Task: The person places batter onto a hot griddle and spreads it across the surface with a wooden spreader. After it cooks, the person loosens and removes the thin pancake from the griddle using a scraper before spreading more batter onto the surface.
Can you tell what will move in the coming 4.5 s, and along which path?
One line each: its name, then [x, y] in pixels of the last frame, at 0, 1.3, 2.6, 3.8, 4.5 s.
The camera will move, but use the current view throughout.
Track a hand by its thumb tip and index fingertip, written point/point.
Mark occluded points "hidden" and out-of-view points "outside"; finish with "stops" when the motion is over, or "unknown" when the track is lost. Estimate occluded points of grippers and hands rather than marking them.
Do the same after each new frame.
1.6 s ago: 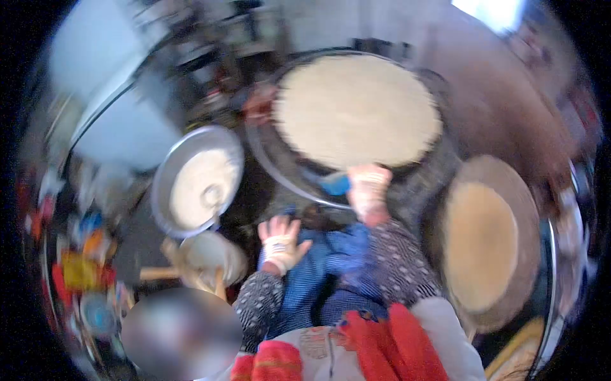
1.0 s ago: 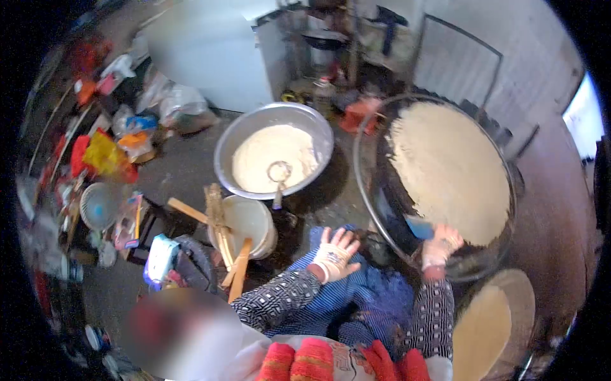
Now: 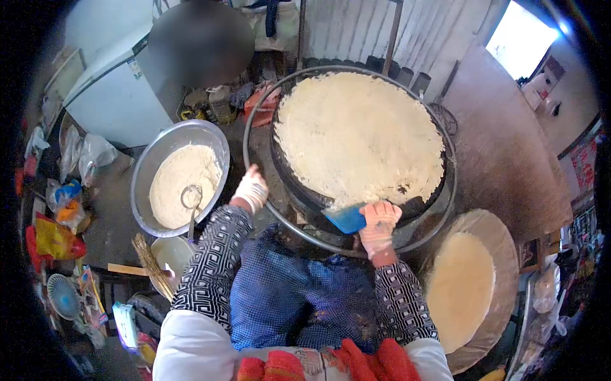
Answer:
blue scraper: [347, 218] [307, 178] [310, 171] [315, 161] [315, 154]
round black griddle with metal ring: [355, 149] [354, 150] [349, 151] [363, 185] [363, 185]
left hand: [262, 195]/[262, 189] [288, 275]/[274, 251] [281, 225]/[276, 207] [269, 251]/[260, 234] [364, 296]/[363, 287]
right hand: [363, 213]/[364, 212] [324, 189]/[323, 178] [329, 183]/[327, 174] [331, 170]/[332, 161] [332, 166]/[331, 161]

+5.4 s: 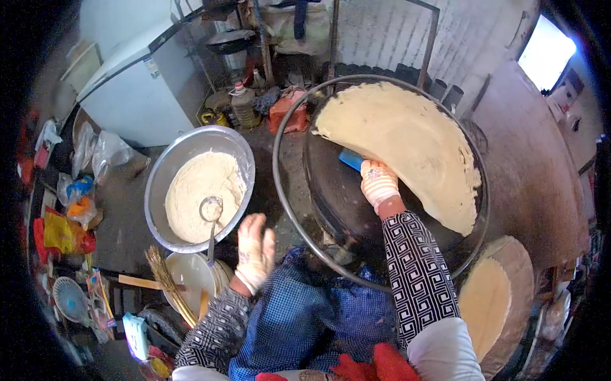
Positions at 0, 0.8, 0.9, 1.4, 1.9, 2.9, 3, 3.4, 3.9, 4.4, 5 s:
blue scraper: [351, 160] [361, 159] [363, 165] [376, 163] [403, 301] outside outside outside stops
large thin cooked pancake: [409, 145] [420, 167] [419, 166] [420, 178] [419, 182] [419, 257] [419, 257] [396, 246] [414, 261] [507, 343] [465, 350]
round black griddle with metal ring: [391, 167] [391, 167] [391, 167] [391, 167] [391, 167] [391, 167] [391, 167] [391, 167] [391, 167] [389, 215] [389, 213]
left hand: [272, 235]/[263, 218] [352, 333]/[351, 321] [346, 332]/[344, 319] [343, 336]/[343, 325] [341, 341]/[342, 331] [372, 358]/[383, 340] [374, 320]/[378, 298] [363, 269]/[352, 240] [379, 295]/[374, 267] [338, 306]/[331, 295] [338, 310]/[334, 298]
right hand: [367, 171]/[368, 166] [371, 173]/[372, 165] [369, 173]/[369, 166] [387, 175]/[387, 173] [436, 228]/[440, 222] outside outside outside/[393, 379] [429, 297]/[428, 294] [559, 318]/[562, 316] [424, 361]/[424, 361]

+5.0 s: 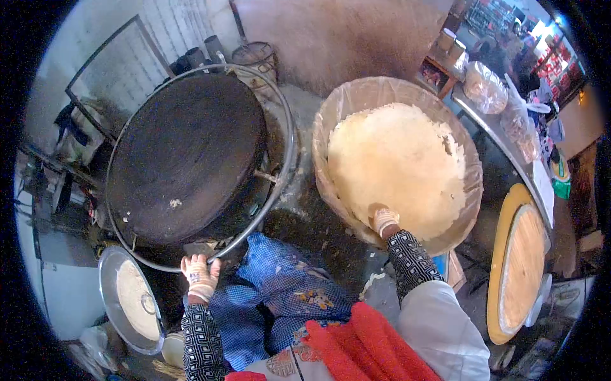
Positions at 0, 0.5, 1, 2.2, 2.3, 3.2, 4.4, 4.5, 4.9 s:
large thin cooked pancake: [396, 170] [389, 170] [372, 173] stops
long narrow wooden spreader: hidden hidden outside [185, 376] [170, 358] [217, 227] [203, 223] [203, 224] [214, 223]
flat wooden paddle: [222, 374] [222, 374] [222, 374] [212, 374] [197, 370] stops
metal ladle with blue handle: [154, 312] [154, 312] [154, 312] [154, 312] [154, 312] [154, 312] [140, 302] [140, 308] [136, 307]
left hand: [217, 262]/[204, 256] [195, 270]/[184, 264] [245, 312]/[229, 301] outside outside [201, 294]/[196, 291] [147, 317]/[149, 316] [148, 323]/[154, 322] [150, 320]/[149, 313]
right hand: [376, 216]/[377, 215] [355, 209]/[358, 205] [267, 244]/[267, 237] [220, 377]/[223, 374] [221, 360]/[220, 356] [261, 279]/[267, 290] [249, 274]/[257, 281] [249, 274]/[256, 281] [258, 274]/[264, 279]

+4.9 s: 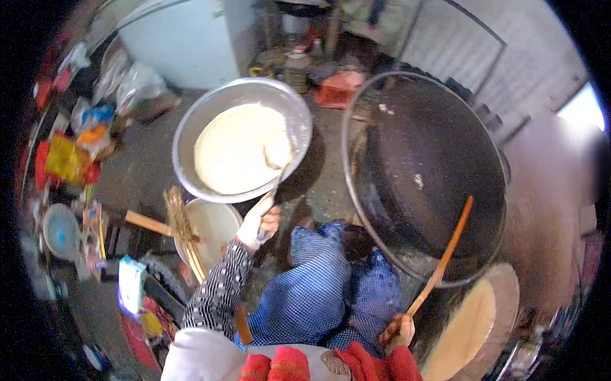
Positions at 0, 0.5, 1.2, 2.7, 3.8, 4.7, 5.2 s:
long narrow wooden spreader: [442, 264] [478, 246] [487, 228] [466, 242] [467, 233] [465, 227] [461, 230]
metal ladle with blue handle: [278, 174] [207, 189] [429, 190] [238, 182] [235, 189] stops
left hand: [269, 201]/[273, 193] [215, 222]/[217, 220] [394, 230]/[421, 220] [298, 225]/[302, 205] [391, 273]/[395, 254] [378, 255]/[380, 237] [364, 241]/[368, 222]
right hand: [407, 317]/[399, 320] [430, 296]/[425, 296] [453, 265]/[452, 269] [447, 282]/[446, 285] [455, 276]/[456, 279] [458, 270]/[459, 273] [452, 273]/[455, 277]

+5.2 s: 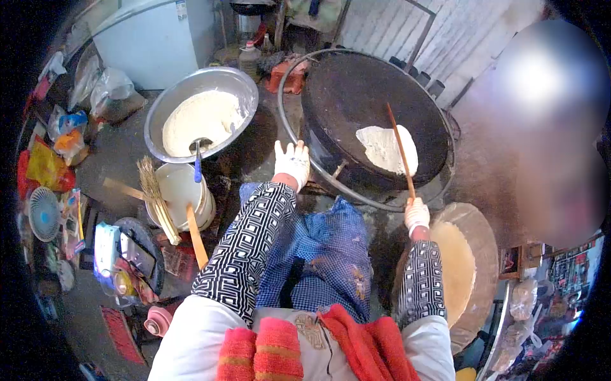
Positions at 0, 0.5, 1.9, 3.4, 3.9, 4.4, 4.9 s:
round black griddle with metal ring: [374, 116] [378, 120] [384, 122] [395, 131] stops
long narrow wooden spreader: [401, 152] [390, 148] [411, 155] [414, 160] [410, 161] [407, 170] [408, 159]
left hand: [303, 161]/[305, 147] [330, 192]/[335, 176] [339, 201]/[340, 181] [324, 201]/[325, 177] [314, 190]/[315, 168] [332, 205]/[335, 182] [323, 197]/[323, 174]
right hand: [407, 198]/[411, 204] [407, 198]/[412, 201] [417, 199]/[419, 206] [417, 207]/[418, 210] [410, 204]/[409, 206] stops

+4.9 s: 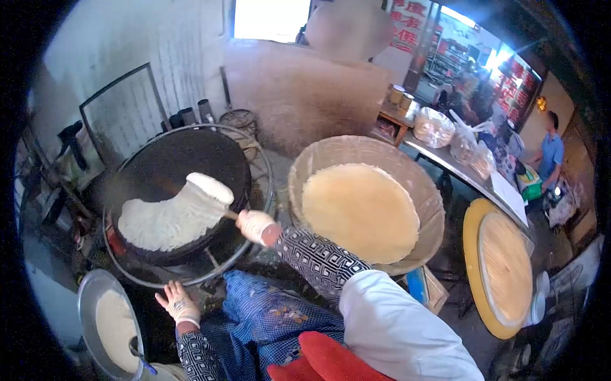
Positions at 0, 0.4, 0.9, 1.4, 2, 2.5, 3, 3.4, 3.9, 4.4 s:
round black griddle with metal ring: [180, 195] [181, 195] [174, 201] [170, 203] [196, 198] [195, 197] [189, 202] [186, 206] [188, 210] [190, 211]
long narrow wooden spreader: [202, 201] [212, 207] [210, 196] [218, 197] [232, 203] [221, 213] [218, 200] [214, 216] [228, 199] [213, 224]
left hand: [194, 296]/[177, 282] [182, 296]/[168, 284] [222, 288]/[207, 274] [208, 289]/[200, 279] [226, 285]/[210, 274] [214, 293]/[197, 281] [199, 292]/[184, 283] [210, 285]/[196, 276] [216, 289]/[201, 277] [202, 292]/[189, 283]
right hand: [245, 223]/[248, 224] [247, 218]/[254, 221] [245, 217]/[253, 217] [258, 219]/[264, 215] [267, 228]/[271, 229] [259, 222]/[263, 222] [257, 222]/[263, 220] [261, 222]/[267, 219] [265, 217]/[271, 216] [262, 227]/[268, 225]

